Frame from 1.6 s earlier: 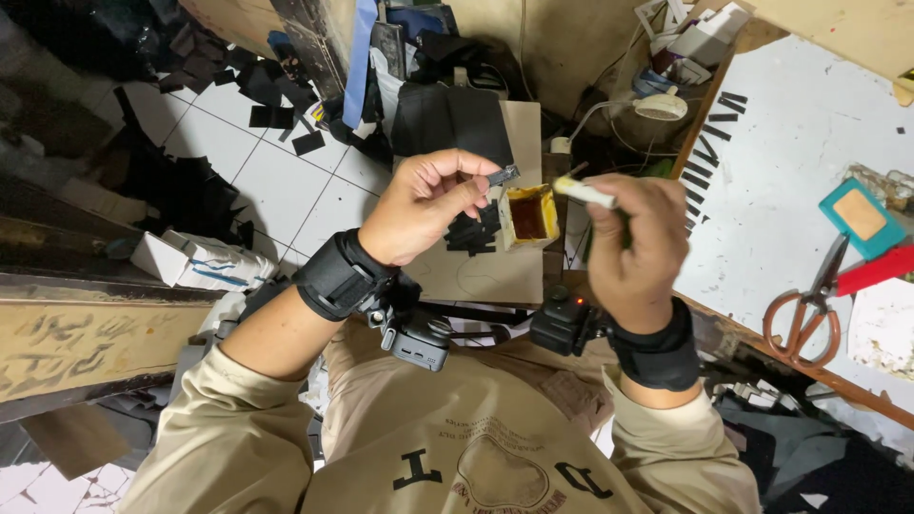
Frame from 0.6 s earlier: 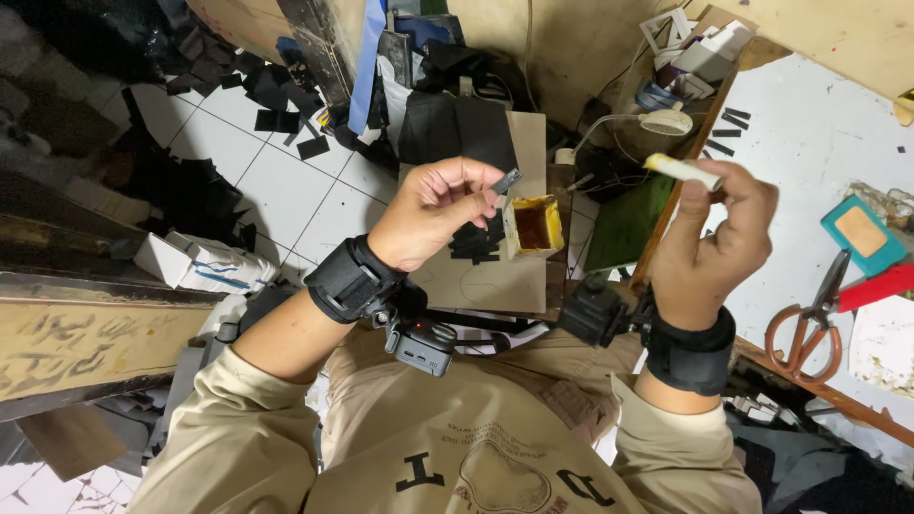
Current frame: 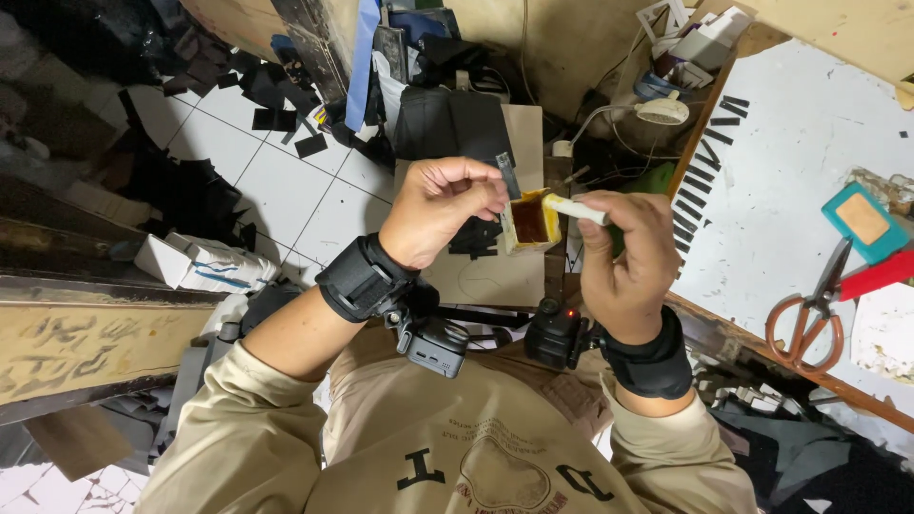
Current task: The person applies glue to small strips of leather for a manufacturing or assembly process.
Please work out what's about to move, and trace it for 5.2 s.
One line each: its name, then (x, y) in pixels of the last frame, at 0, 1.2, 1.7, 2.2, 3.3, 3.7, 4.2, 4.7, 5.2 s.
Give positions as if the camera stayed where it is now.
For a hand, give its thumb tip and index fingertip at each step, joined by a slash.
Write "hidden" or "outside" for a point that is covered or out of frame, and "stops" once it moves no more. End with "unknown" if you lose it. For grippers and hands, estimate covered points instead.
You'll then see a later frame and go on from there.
white glue applicator stick: (576, 208) (543, 206) (583, 195) (543, 202) (546, 225) (676, 267) (755, 320) (726, 294) (717, 292)
small black leather strip: (507, 174) (515, 180) (510, 178) (513, 182) (515, 175) (532, 144) (669, 69) (731, 93) (711, 112)
left hand: (494, 189)/(502, 182) (502, 187)/(511, 190) (494, 186)/(503, 185) (500, 192)/(511, 191) (498, 183)/(508, 182) (521, 151)/(525, 149) (663, 48)/(670, 53) (735, 67)/(746, 77) (715, 98)/(717, 102)
right hand: (581, 211)/(592, 201) (548, 211)/(550, 198) (586, 199)/(595, 186) (544, 207)/(547, 194) (556, 232)/(552, 214) (684, 275)/(689, 263) (762, 327)/(766, 320) (732, 306)/(737, 297) (723, 302)/(731, 293)

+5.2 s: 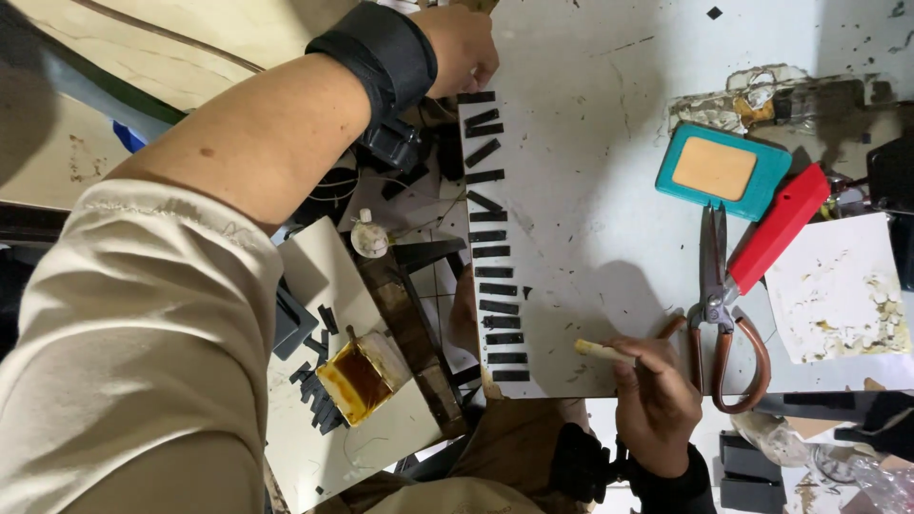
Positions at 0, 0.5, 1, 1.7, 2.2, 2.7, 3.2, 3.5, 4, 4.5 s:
white glue applicator stick: (606, 353) (600, 354) (593, 353) (589, 349) stops
left hand: (463, 84)/(473, 81) (467, 81)/(468, 81) (457, 69)/(472, 70) (460, 84)/(462, 82) (458, 84)/(459, 86) (455, 89)/(463, 83) (458, 77)/(458, 78) (462, 77)/(463, 60) (450, 73)/(474, 59) (451, 72)/(487, 52)
right hand: (621, 360)/(623, 344) (614, 360)/(615, 346) (608, 359)/(609, 344) (600, 358)/(604, 340) (597, 357)/(601, 341) stops

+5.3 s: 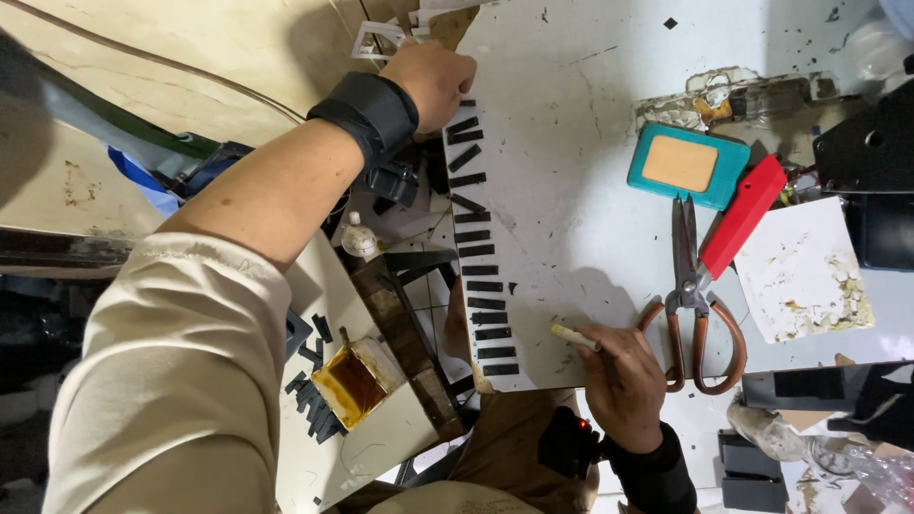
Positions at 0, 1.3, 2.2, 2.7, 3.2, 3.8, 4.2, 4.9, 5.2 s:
white glue applicator stick: (576, 336) (576, 322) (468, 384) (380, 410) (373, 388) (367, 364) (376, 358) (362, 391) (311, 417)
small black leather strip: (463, 103) (414, 99) stops
left hand: (447, 90)/(457, 87) (299, 104)/(292, 113) (249, 455)/(269, 438) (284, 416)/(297, 422) (346, 343)/(336, 335) (335, 336)/(343, 333) (334, 343)/(338, 338) (291, 424)/(279, 427) (282, 449)/(295, 445)
right hand: (579, 345)/(587, 330) (588, 327)/(589, 318) (477, 386)/(473, 374) (383, 412)/(382, 402) (376, 387)/(371, 376) (368, 364)/(358, 357) (375, 354)/(369, 348) (358, 386)/(353, 376) (309, 412)/(307, 403)

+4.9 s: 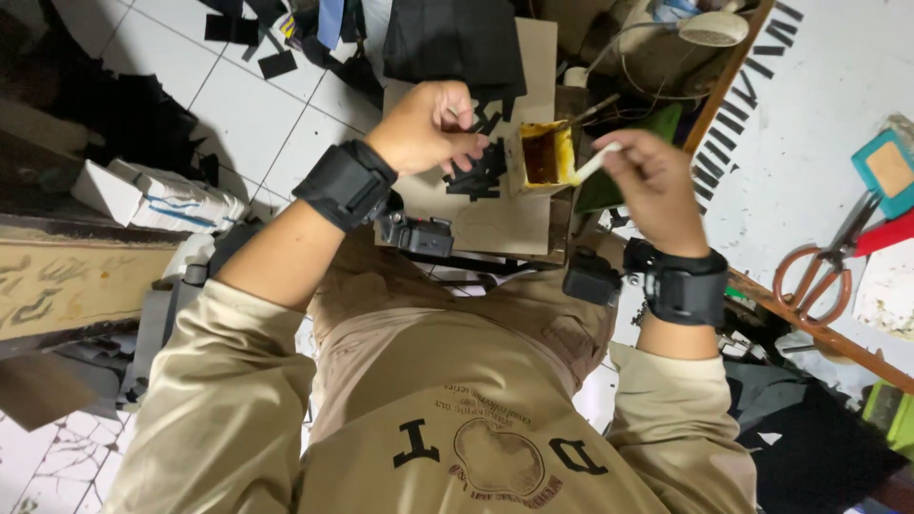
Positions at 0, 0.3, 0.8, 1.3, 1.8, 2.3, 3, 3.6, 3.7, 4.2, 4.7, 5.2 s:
white glue applicator stick: (596, 163) (659, 130) (568, 129) (603, 130) (580, 138) (564, 143) (533, 152) (532, 161) (532, 163) (537, 157) (641, 134) (565, 176)
small black leather strip: (476, 128) (503, 138) (530, 164) (519, 156) (495, 143) (501, 154) (497, 154) (503, 155) (503, 155) (504, 155) (490, 144) (516, 142)
left hand: (485, 138)/(465, 133) (500, 145)/(501, 154) (520, 166)/(527, 176) (505, 159)/(517, 161) (481, 147)/(485, 148) (489, 155)/(494, 158) (487, 153)/(499, 152) (489, 156)/(501, 154) (489, 156)/(500, 153) (490, 159)/(502, 157) (479, 144)/(490, 141) (498, 148)/(507, 136)
right hand: (609, 155)/(603, 146) (687, 123)/(675, 118) (610, 122)/(592, 113) (630, 129)/(619, 118) (608, 142)/(599, 125) (591, 144)/(585, 125) (537, 155)/(542, 136) (538, 167)/(538, 146) (545, 169)/(543, 147) (547, 161)/(545, 141) (641, 137)/(650, 125) (567, 178)/(578, 161)

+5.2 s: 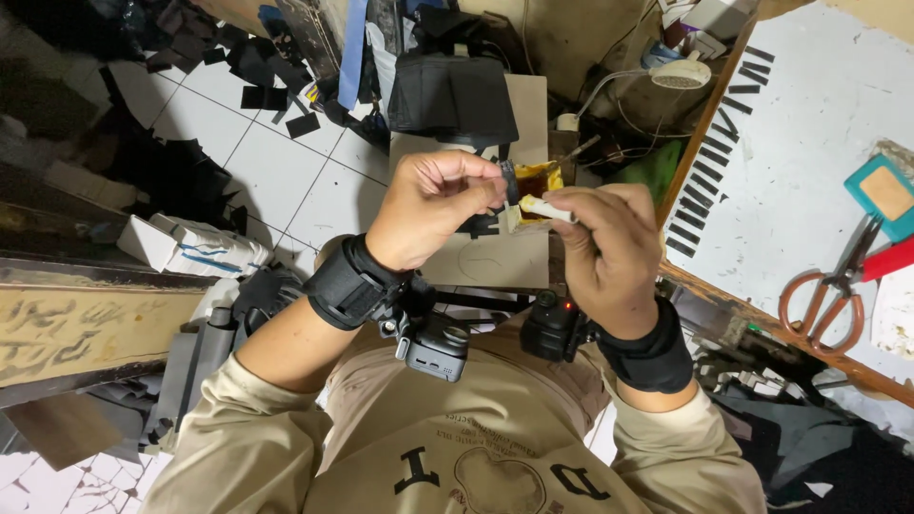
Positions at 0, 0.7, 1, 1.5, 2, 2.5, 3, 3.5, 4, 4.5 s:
white glue applicator stick: (548, 210) (574, 209) (542, 208) (642, 224) (852, 348) (860, 377) (816, 345) (797, 328) (805, 317) (785, 315)
small black leather strip: (510, 183) (505, 174) (508, 175) (512, 170) (662, 258) (719, 252) (772, 114) (674, 77) (745, 34) (753, 76)
left hand: (493, 189)/(501, 178) (487, 178)/(494, 170) (490, 179)/(498, 171) (496, 174)/(502, 169) (660, 250)/(661, 242) (709, 232)/(720, 224) (773, 83)/(786, 94) (666, 48)/(678, 63) (759, 16)/(767, 19) (766, 62)/(768, 66)
right hand: (551, 211)/(558, 196) (574, 209)/(581, 196) (546, 209)/(552, 195) (655, 231)/(658, 220) (869, 353)/(869, 352) (879, 388)/(876, 385) (835, 355)/(833, 348) (817, 338)/(809, 333) (821, 327)/(819, 320) (799, 326)/(798, 317)

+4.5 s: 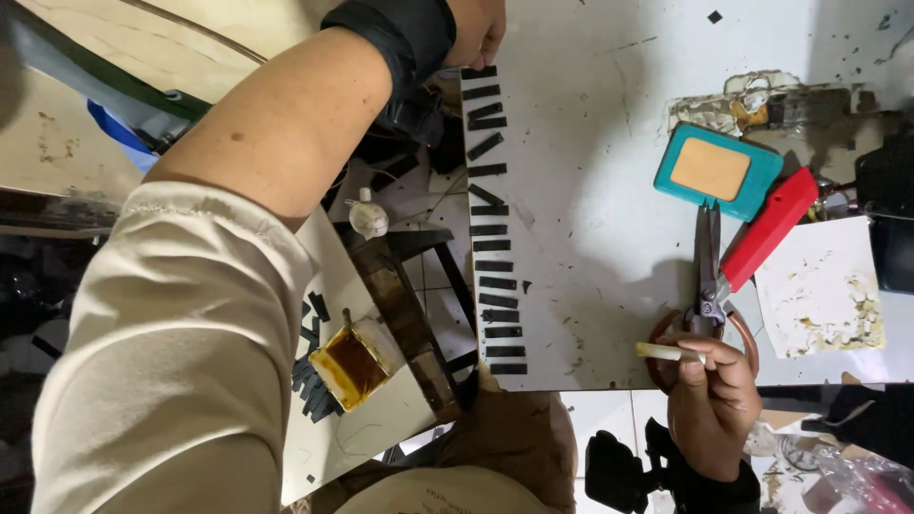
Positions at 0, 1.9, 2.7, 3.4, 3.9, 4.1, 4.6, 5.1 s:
white glue applicator stick: (671, 353) (703, 335) (690, 306) (672, 343) (371, 430) (348, 418) (348, 404) (354, 451)
small black leather strip: hidden hidden hidden hidden hidden hidden (289, 427) (284, 452)
right hand: (692, 361)/(687, 347) (723, 336)/(721, 329) (712, 306)/(717, 306) (699, 349)/(704, 354) (382, 426)/(369, 421) (349, 417)/(341, 406) (350, 404)/(343, 401) (347, 438)/(344, 428)

